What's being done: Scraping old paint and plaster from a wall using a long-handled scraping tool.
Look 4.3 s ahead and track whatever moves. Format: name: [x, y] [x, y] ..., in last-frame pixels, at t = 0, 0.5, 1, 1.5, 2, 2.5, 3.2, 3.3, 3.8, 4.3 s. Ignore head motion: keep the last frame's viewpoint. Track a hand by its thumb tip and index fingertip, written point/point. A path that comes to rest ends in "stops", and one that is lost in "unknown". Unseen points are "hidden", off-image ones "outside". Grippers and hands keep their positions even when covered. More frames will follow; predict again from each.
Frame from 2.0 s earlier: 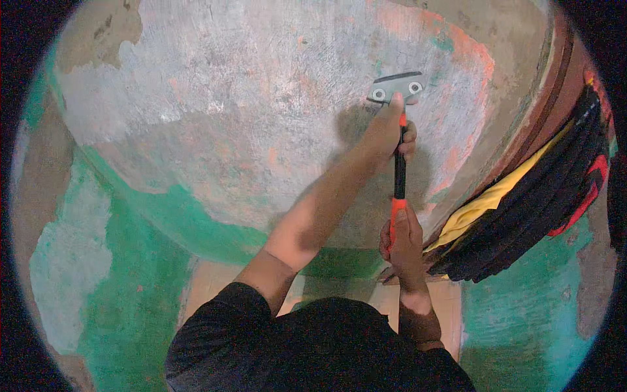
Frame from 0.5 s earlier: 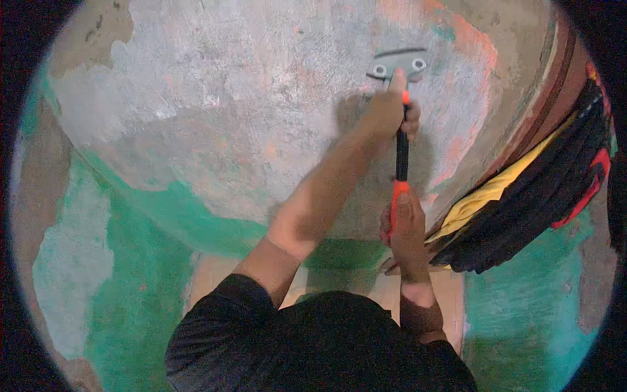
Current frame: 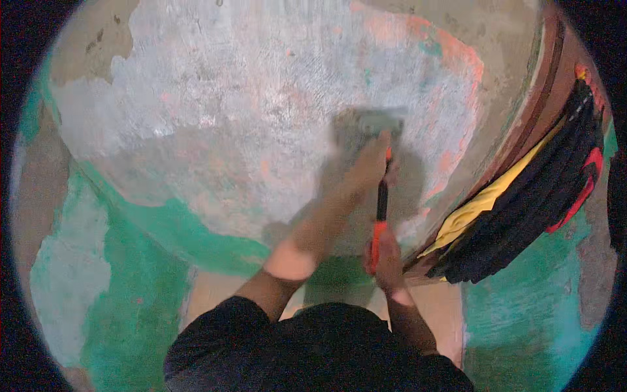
orange and black long-handled scraper: [383, 188] [418, 185] [437, 173] [436, 180] [436, 185] [426, 187] [440, 157] [446, 148] [446, 187] [458, 173]
left hand: [385, 133]/[388, 170] [430, 123]/[430, 156] [447, 101]/[454, 131] [447, 108]/[456, 130] [448, 118]/[454, 140] [438, 125]/[447, 141] [443, 87]/[447, 127] [446, 76]/[462, 95] [457, 130]/[465, 151] [459, 110]/[470, 131]
right hand: [384, 230]/[372, 232] [416, 239]/[404, 222] [434, 226]/[424, 209] [433, 233]/[423, 213] [434, 239]/[426, 221] [424, 240]/[414, 224] [446, 208]/[430, 195] [453, 200]/[437, 187] [448, 232]/[433, 221] [465, 218]/[449, 210]

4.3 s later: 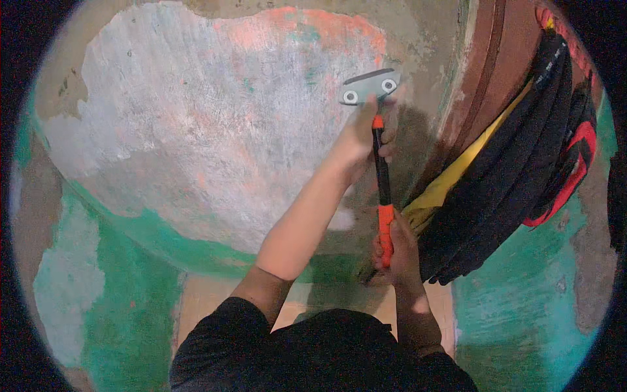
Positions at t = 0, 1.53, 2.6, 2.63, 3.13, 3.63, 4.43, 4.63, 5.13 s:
orange and black long-handled scraper: [381, 167] [379, 145] [384, 134] [384, 135] [383, 135] [367, 133] [366, 130] [365, 135] [333, 205]
left hand: [371, 94]/[392, 115] [363, 69]/[385, 87] [364, 63]/[379, 84] [364, 64]/[383, 82] [361, 63]/[377, 84] [342, 59]/[373, 73] [342, 43]/[376, 70] [344, 52]/[376, 79] [313, 149]/[331, 168]
right hand: [395, 218]/[383, 208] [389, 201]/[380, 186] [395, 194]/[387, 178] [395, 195]/[387, 179] [397, 191]/[388, 178] [381, 195]/[373, 176] [378, 197]/[370, 177] [377, 195]/[369, 177] [347, 250]/[346, 233]

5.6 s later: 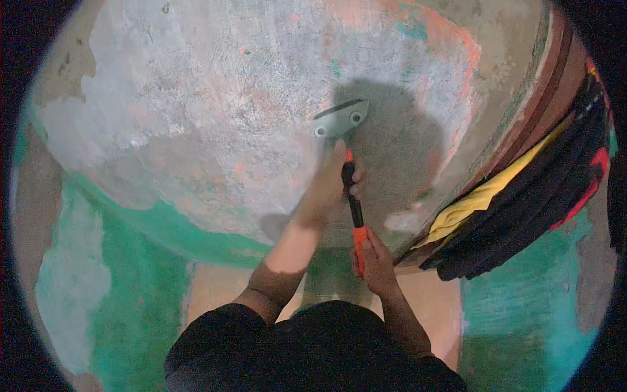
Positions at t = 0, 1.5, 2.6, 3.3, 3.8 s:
orange and black long-handled scraper: [352, 192] [374, 172] [376, 180] [372, 187] [374, 180]
left hand: [334, 142]/[350, 164] [370, 87]/[406, 109] [378, 99]/[406, 120] [376, 104]/[402, 122] [375, 102]/[399, 121]
right hand: [364, 240]/[358, 227] [357, 248]/[377, 230] stops

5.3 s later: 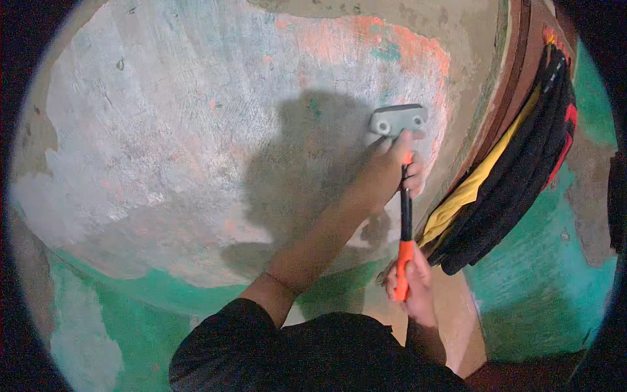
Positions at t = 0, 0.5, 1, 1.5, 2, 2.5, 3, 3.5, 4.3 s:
orange and black long-handled scraper: [407, 202] [415, 198] [418, 197] [423, 180] [428, 175] [436, 167] [421, 178] [425, 165] [431, 161]
left hand: [406, 132]/[423, 151] [410, 122]/[433, 133] [414, 126]/[435, 142] [411, 101]/[420, 147] [416, 99]/[439, 117] [426, 87]/[448, 98] [413, 95]/[438, 103] [414, 82]/[434, 96] [417, 80]/[441, 95]
right hand: [411, 260]/[406, 238] [425, 252]/[414, 231] [424, 253]/[417, 229] [420, 245]/[423, 217] [431, 238]/[429, 214] [442, 227]/[431, 203] [428, 235]/[423, 212] [428, 227]/[424, 203] [433, 226]/[435, 201]

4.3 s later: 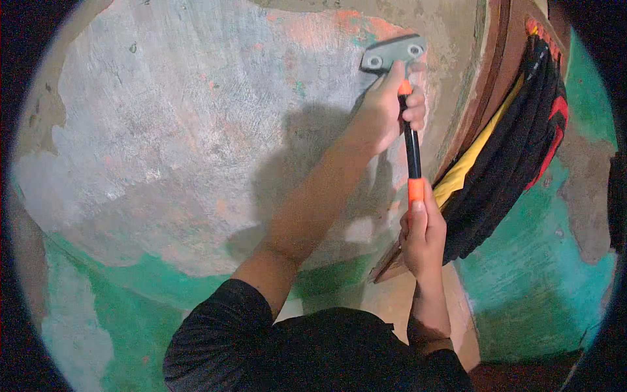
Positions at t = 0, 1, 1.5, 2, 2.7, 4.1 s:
orange and black long-handled scraper: [411, 141] [427, 143] [429, 144] [431, 130] [361, 232] [235, 321]
left hand: [396, 66]/[420, 80] [410, 66]/[434, 78] [406, 64]/[432, 77] [410, 53]/[436, 67] [353, 184]/[363, 205] [244, 300]/[251, 300]
right hand: [416, 206]/[418, 183] [443, 200]/[438, 180] [445, 202]/[442, 179] [445, 191]/[435, 173] [369, 270]/[366, 256] [225, 350]/[233, 344]

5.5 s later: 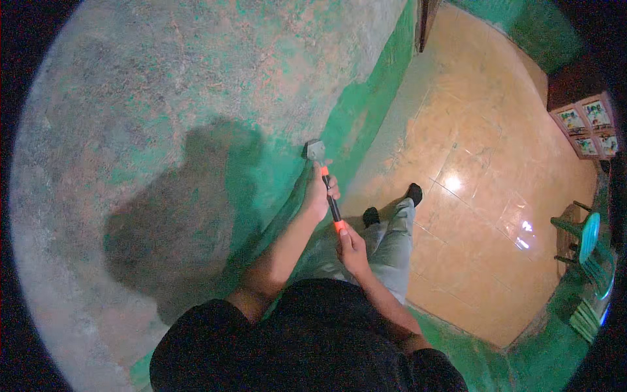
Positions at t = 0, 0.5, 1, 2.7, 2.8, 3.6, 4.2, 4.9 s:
orange and black long-handled scraper: [330, 196] [333, 191] [332, 194] [333, 187] [338, 179] [334, 186] [340, 175] [341, 175]
left hand: [316, 162]/[332, 163] [316, 159]/[333, 160] [316, 160]/[334, 162] [316, 149]/[333, 150] [319, 145]/[336, 145] [317, 147]/[334, 147] [322, 138]/[338, 137] [323, 137]/[339, 135]
right hand: [343, 230]/[338, 224] [345, 227]/[341, 221] [347, 228]/[344, 222] [347, 221]/[344, 213] [350, 214]/[345, 207] [351, 217]/[347, 210] [355, 209]/[350, 203] [355, 208]/[349, 203]

